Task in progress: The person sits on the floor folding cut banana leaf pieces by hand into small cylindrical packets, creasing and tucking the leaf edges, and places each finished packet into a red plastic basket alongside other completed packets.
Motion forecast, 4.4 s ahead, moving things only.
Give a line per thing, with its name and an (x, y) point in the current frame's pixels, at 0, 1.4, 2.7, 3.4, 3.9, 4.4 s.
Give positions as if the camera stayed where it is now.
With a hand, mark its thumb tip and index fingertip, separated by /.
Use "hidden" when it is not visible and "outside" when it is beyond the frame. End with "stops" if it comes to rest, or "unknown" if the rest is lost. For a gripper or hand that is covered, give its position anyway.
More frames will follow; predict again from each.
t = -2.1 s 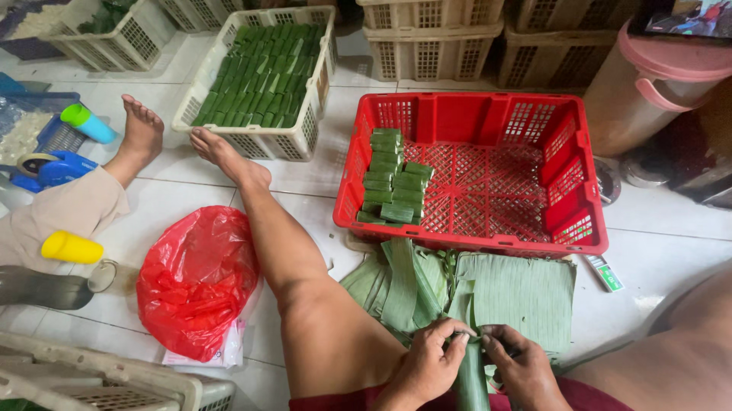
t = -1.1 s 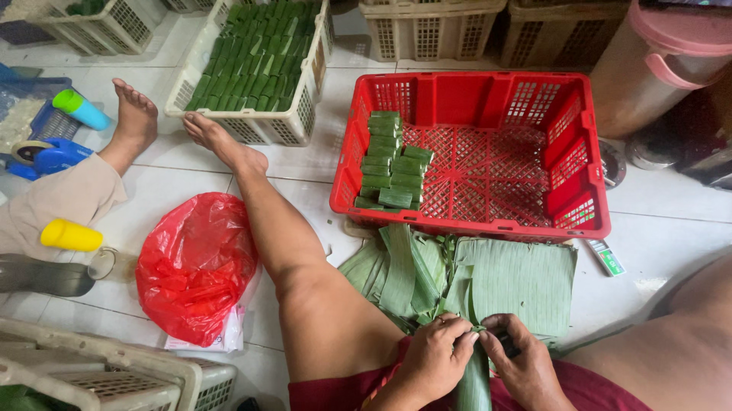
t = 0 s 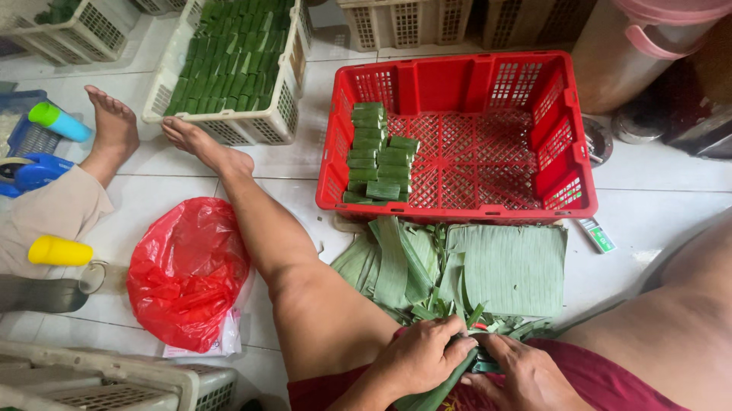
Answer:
folded banana leaf packet: (440, 386) (476, 343) (471, 377) (477, 379) (475, 377) (454, 359)
small teal hand tool: (485, 365) (523, 363) hidden hidden (510, 349) (508, 368)
left hand: (472, 342)/(458, 337) (487, 355)/(465, 303) (456, 342)/(454, 332) (465, 352)/(461, 341) (467, 333)/(462, 335) (453, 317)/(459, 325)
right hand: (471, 380)/(475, 335) (500, 360)/(498, 340) (477, 356)/(473, 343) (487, 359)/(483, 347) (483, 341)/(486, 338) (491, 337)/(486, 325)

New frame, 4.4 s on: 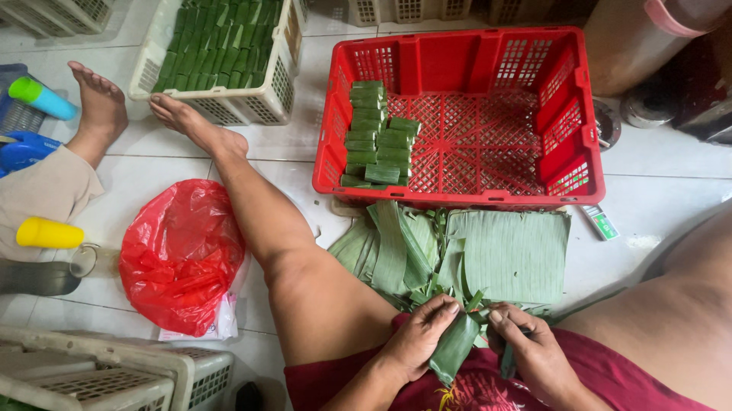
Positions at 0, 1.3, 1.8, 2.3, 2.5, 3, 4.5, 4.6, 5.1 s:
folded banana leaf packet: (454, 347) (446, 359) (144, 335) hidden hidden hidden hidden hidden hidden
small teal hand tool: (508, 356) hidden hidden hidden hidden (479, 258) (437, 161) (428, 167) hidden
narrow banana leaf strip: (387, 248) (387, 248) (387, 248) (386, 238) (393, 231) (441, 252) (428, 195) (430, 198) (423, 175)
left hand: (454, 306)/(460, 314) (459, 331)/(456, 331) (123, 358)/(140, 314) (322, 233)/(326, 223) (363, 201)/(366, 195) (436, 241)/(428, 240) (228, 65)/(219, 75) (186, 31)/(175, 57) (189, 6)/(174, 49)
right hand: (492, 325)/(486, 313) (467, 362)/(472, 332) (488, 284)/(480, 274) (390, 232)/(407, 213) (391, 234)/(404, 223) (454, 261)/(467, 245) (432, 168)/(430, 167) (424, 171)/(425, 171) (389, 94)/(393, 83)

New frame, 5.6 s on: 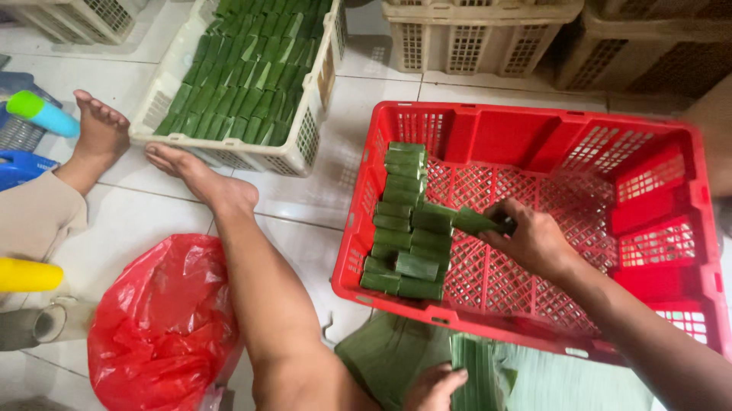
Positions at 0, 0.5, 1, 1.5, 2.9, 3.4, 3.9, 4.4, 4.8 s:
narrow banana leaf strip: (475, 374) outside outside outside outside outside outside outside outside
small banana leaf roll: (478, 223) (499, 402) hidden hidden hidden hidden hidden hidden hidden
wide banana leaf sheet: (572, 386) (572, 386) (572, 386) (572, 386) (588, 387) outside (512, 404) outside outside
left hand: (298, 225)/(300, 215) outside/(484, 408) outside outside (559, 403)/(539, 401) outside outside outside outside
right hand: (470, 235)/(482, 213) outside outside outside outside outside outside outside outside

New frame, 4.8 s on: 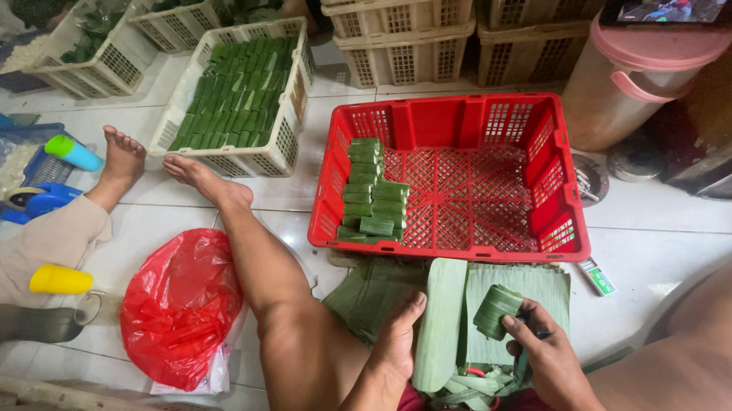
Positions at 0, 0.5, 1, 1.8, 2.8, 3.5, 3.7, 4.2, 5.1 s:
small teal hand tool: (520, 363) (494, 354) (492, 367) (484, 372) (483, 357) (493, 404) hidden hidden (496, 406)
wide banana leaf sheet: (440, 323) (454, 356) (439, 369) (439, 369) (438, 384) (444, 396) (444, 408) (451, 405) (433, 409)
left hand: (421, 296)/(431, 294) (441, 343)/(422, 296) (443, 360)/(437, 326) (441, 354)/(439, 330) (437, 377)/(445, 342) (437, 345)/(442, 343) (433, 366)/(438, 362) (432, 362)/(436, 360) (427, 350)/(451, 371)
right hand: (505, 321)/(503, 309) (467, 351)/(469, 344) (470, 364)/(467, 345) (460, 366)/(467, 349) (466, 357)/(471, 360) (457, 345)/(456, 354) (462, 356)/(462, 358) (463, 375)/(463, 370) (473, 364)/(471, 365)

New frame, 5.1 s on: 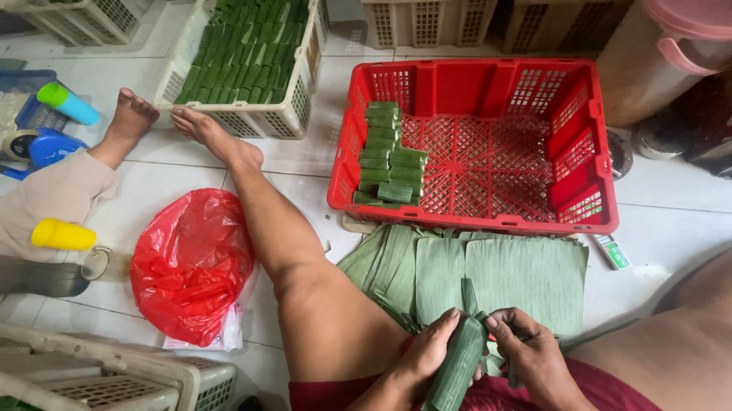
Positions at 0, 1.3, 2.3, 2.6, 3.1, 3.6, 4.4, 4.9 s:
small teal hand tool: (514, 365) (500, 354) (532, 380) (515, 355) hidden hidden (485, 371) hidden
wide banana leaf sheet: (457, 365) (441, 380) (481, 369) (475, 387) (472, 391) (476, 393) (450, 378) (471, 365)
left hand: (452, 311)/(475, 332) (460, 333)/(466, 343) (476, 337)/(479, 332) (467, 356)/(468, 351) (465, 362)/(450, 344) (474, 364)/(463, 356) (454, 343)/(452, 348) (462, 355)/(457, 355)
right hand: (493, 326)/(489, 328) (478, 352)/(480, 325) (499, 340)/(500, 334) (491, 351)/(489, 342) (478, 370)/(475, 359) (485, 366)/(484, 356) (471, 381)/(473, 334) (469, 383)/(474, 350)

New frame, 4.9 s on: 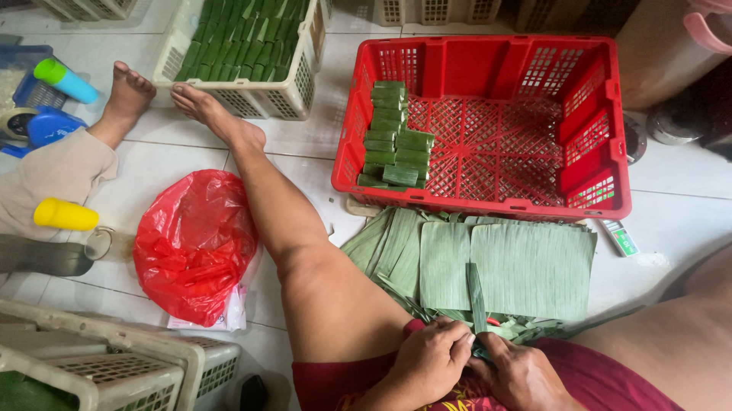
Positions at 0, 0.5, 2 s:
wide banana leaf sheet: (477, 347) (416, 334) hidden
left hand: (468, 338)/(464, 337) (432, 316)/(426, 314) (409, 239)/(390, 229)
right hand: (474, 365)/(480, 333) (481, 282)/(485, 259) (468, 217)/(483, 195)

